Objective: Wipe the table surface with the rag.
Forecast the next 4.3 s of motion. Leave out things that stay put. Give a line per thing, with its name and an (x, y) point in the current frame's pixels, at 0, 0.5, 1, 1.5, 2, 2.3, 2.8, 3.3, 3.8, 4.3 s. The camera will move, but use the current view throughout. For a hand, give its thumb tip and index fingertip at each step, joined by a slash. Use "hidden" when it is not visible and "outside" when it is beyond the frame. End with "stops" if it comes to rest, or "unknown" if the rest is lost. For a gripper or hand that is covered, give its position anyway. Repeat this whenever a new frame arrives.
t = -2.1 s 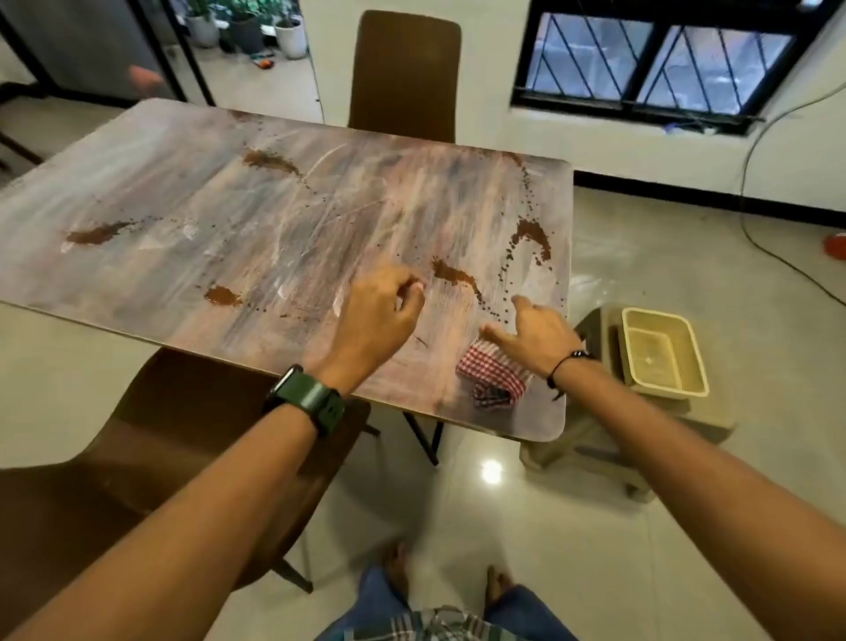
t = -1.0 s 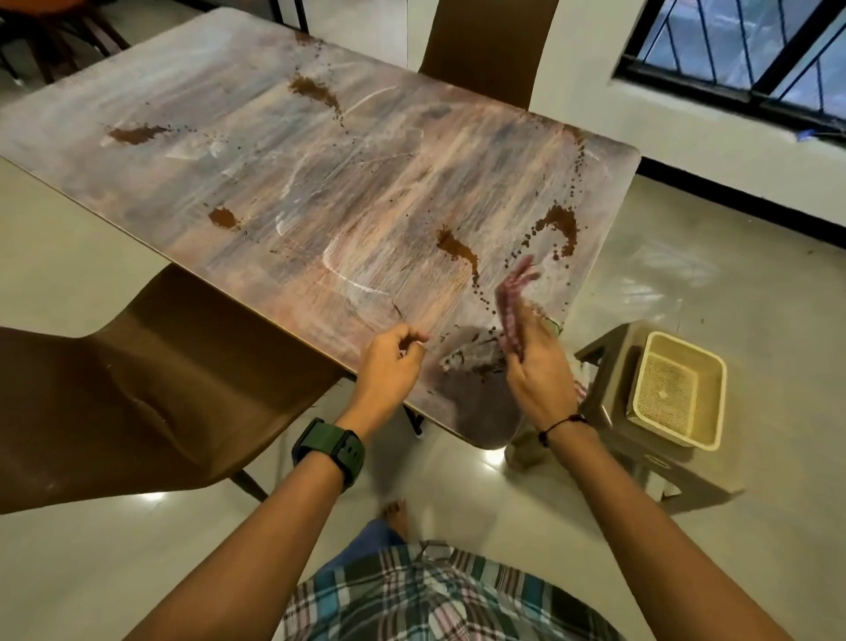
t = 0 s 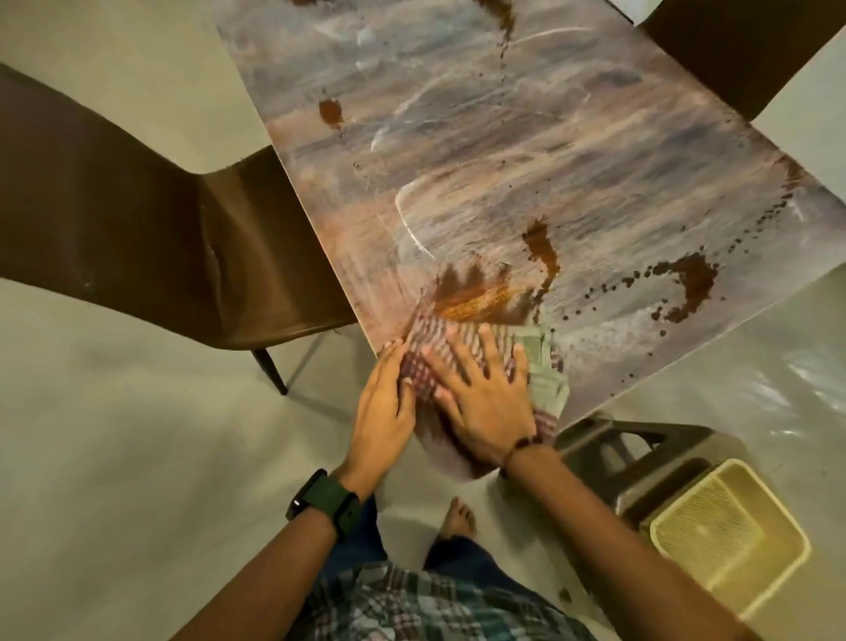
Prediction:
red checkered rag with green border: (484, 373) (520, 355) (450, 380) (427, 334) (484, 378) (394, 258) (427, 324) (356, 188) (404, 243) (382, 219)
left hand: (406, 377)/(406, 338) (425, 362)/(413, 332) (392, 332)/(404, 311) (379, 356)/(359, 322) (392, 355)/(355, 295) (375, 328)/(324, 274) (307, 227)/(328, 239) (289, 243)/(331, 242) (300, 236)/(325, 239) (341, 215)/(302, 216)
right hand: (437, 387)/(429, 346) (474, 363)/(468, 321) (396, 392)/(386, 345) (384, 343)/(375, 307) (444, 390)/(439, 353) (359, 266)/(351, 233) (393, 349)/(385, 315) (322, 205)/(311, 180) (368, 268)/(357, 246) (350, 256)/(324, 224)

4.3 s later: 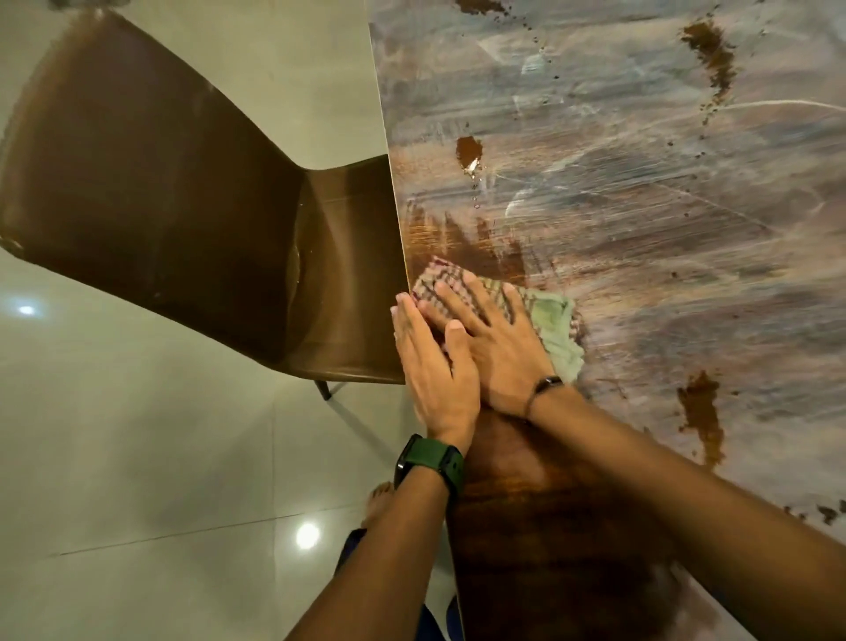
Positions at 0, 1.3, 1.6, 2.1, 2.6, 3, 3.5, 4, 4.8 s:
red checkered rag with green border: (500, 324) (592, 339) (623, 326) (770, 412) (720, 475) (612, 599) (842, 584) outside outside
left hand: (452, 320)/(403, 292) (515, 340)/(472, 286) (513, 331)/(474, 285) (510, 331)/(489, 293) (560, 384)/(543, 331) (576, 422)/(578, 382) (580, 479)/(583, 421) (585, 494)/(592, 438) (555, 492)/(592, 461)
right hand: (444, 353)/(424, 302) (546, 348)/(531, 300) (571, 318)/(576, 273) (716, 383)/(741, 341) (669, 453)/(679, 398) (544, 595)/(545, 521) (766, 567)/(768, 497) outside outside

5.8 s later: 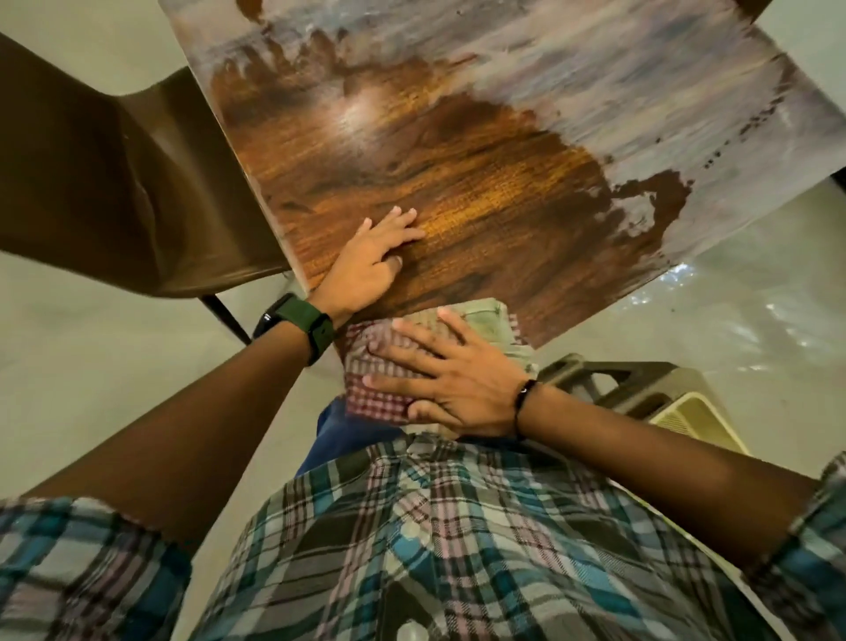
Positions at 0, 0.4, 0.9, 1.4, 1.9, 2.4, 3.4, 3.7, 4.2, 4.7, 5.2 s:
red checkered rag with green border: (434, 361) (618, 207) (729, 183) (590, 252) (669, 223) (797, 159) (825, 138) (774, 150) (772, 110) (732, 184) (734, 65)
left hand: (391, 254)/(422, 225) (509, 243)/(505, 202) (529, 227)/(510, 186) (530, 225)/(506, 188) (646, 195)/(633, 162) (643, 207)/(628, 178) (728, 190)/(698, 169) (709, 202)/(695, 170) (705, 203)/(704, 164) (708, 181)/(703, 127) (632, 150)/(604, 123)
right hand: (409, 398)/(379, 368) (564, 205)/(577, 166) (693, 162)/(703, 133) (545, 256)/(544, 217) (637, 213)/(668, 187) (769, 141)/(798, 122) (814, 111)/(836, 92) (745, 161)/(736, 147) (795, 55)/(803, 43) (693, 165)/(697, 135) (725, 27)/outside

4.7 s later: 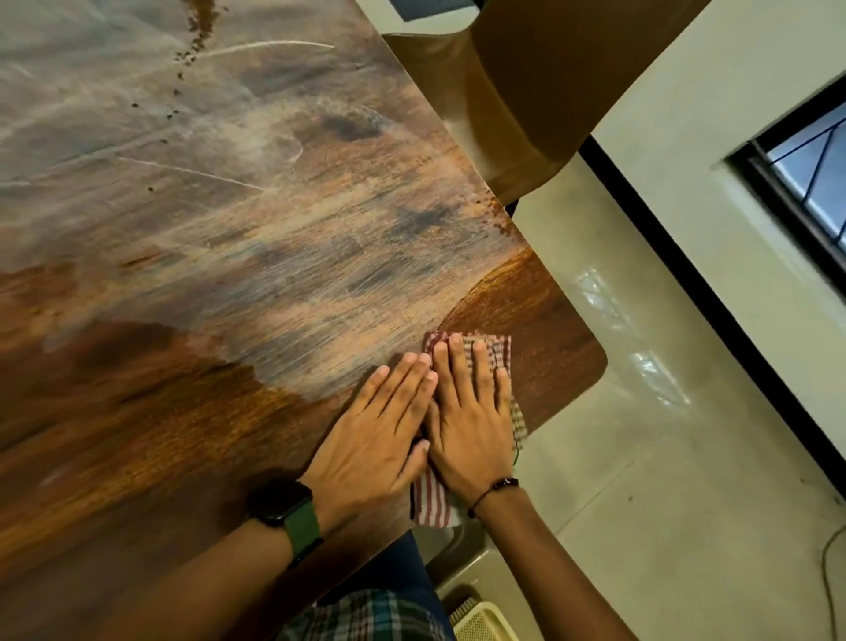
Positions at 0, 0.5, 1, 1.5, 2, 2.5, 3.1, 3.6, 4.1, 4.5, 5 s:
red checkered rag with green border: (468, 420) (499, 254) (453, 384) (446, 258) (399, 338) (228, 399) (412, 301) (50, 411) (438, 229) outside (266, 178)
left hand: (427, 433)/(426, 364) (346, 389)/(329, 340) (314, 374)/(291, 327) (303, 373)/(286, 325) (236, 391)/(212, 343) (152, 406)/(113, 363) (71, 482)/(51, 429) outside (50, 388)/(19, 352) outside outside
right hand: (427, 395)/(442, 349) (483, 220)/(497, 186) (403, 378)/(396, 328) (407, 243)/(409, 201) (353, 333)/(337, 284) (162, 426)/(139, 356) (362, 287)/(391, 241) outside (400, 204)/(424, 172) outside (215, 163)/(231, 121)

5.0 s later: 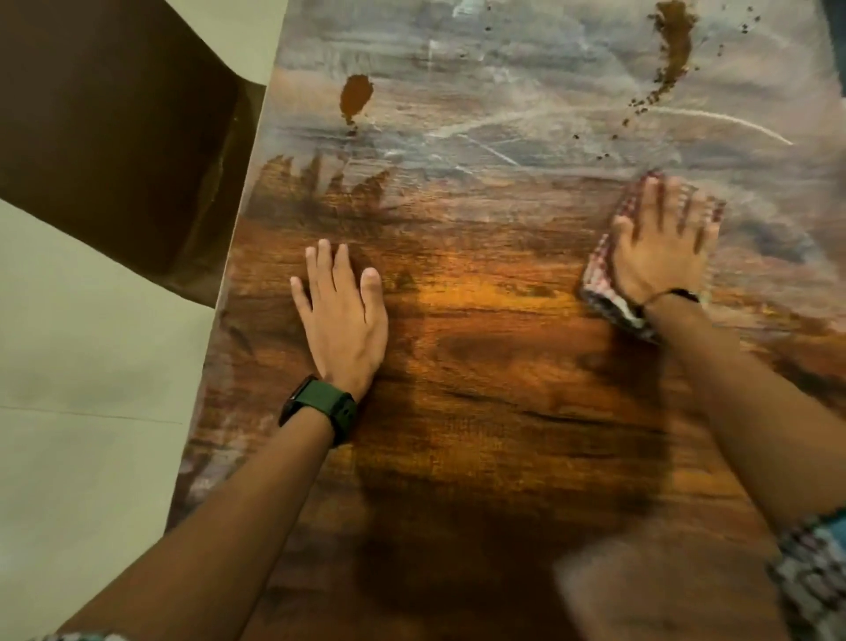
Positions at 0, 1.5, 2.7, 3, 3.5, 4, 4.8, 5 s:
red checkered rag with green border: (653, 254) (511, 271) (749, 387) (763, 291) (782, 404) outside (810, 168) (757, 271)
left hand: (367, 270)/(340, 243) (427, 281)/(385, 236) (703, 291)/(692, 247) (702, 298)/(699, 259) (769, 275)/(739, 232) (750, 292)/(744, 247) (738, 291)/(732, 257) (712, 249)/(695, 197)
right hand: (622, 222)/(654, 186) (464, 253)/(472, 202) (701, 348)/(719, 303) (728, 253)/(752, 212) (739, 366)/(755, 321) (820, 273)/(836, 235) (781, 138)/(801, 102) (715, 247)/(714, 206)

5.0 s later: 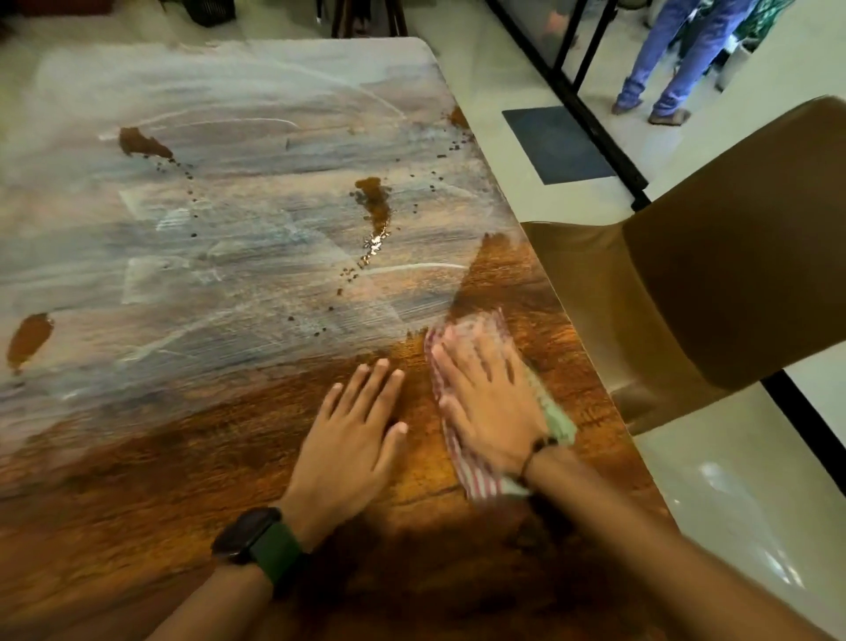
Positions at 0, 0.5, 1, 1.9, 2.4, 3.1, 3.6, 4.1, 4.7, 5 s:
red checkered rag with green border: (492, 403) (503, 255) (397, 419) (310, 423) (431, 239) (210, 408) (223, 342) (149, 396) (71, 584) (13, 552)
left hand: (407, 423)/(396, 360) (362, 424)/(357, 376) (334, 413)/(313, 364) (218, 416)/(188, 361) (196, 458)/(187, 410) (58, 512)/(45, 448) (54, 509)/(51, 441) outside outside outside
right hand: (444, 393)/(441, 347) (471, 235)/(478, 206) (340, 417)/(335, 366) (250, 432)/(233, 385) (400, 220)/(415, 195) (148, 420)/(130, 375) (161, 332)/(173, 286) (84, 402)/(72, 356) outside outside

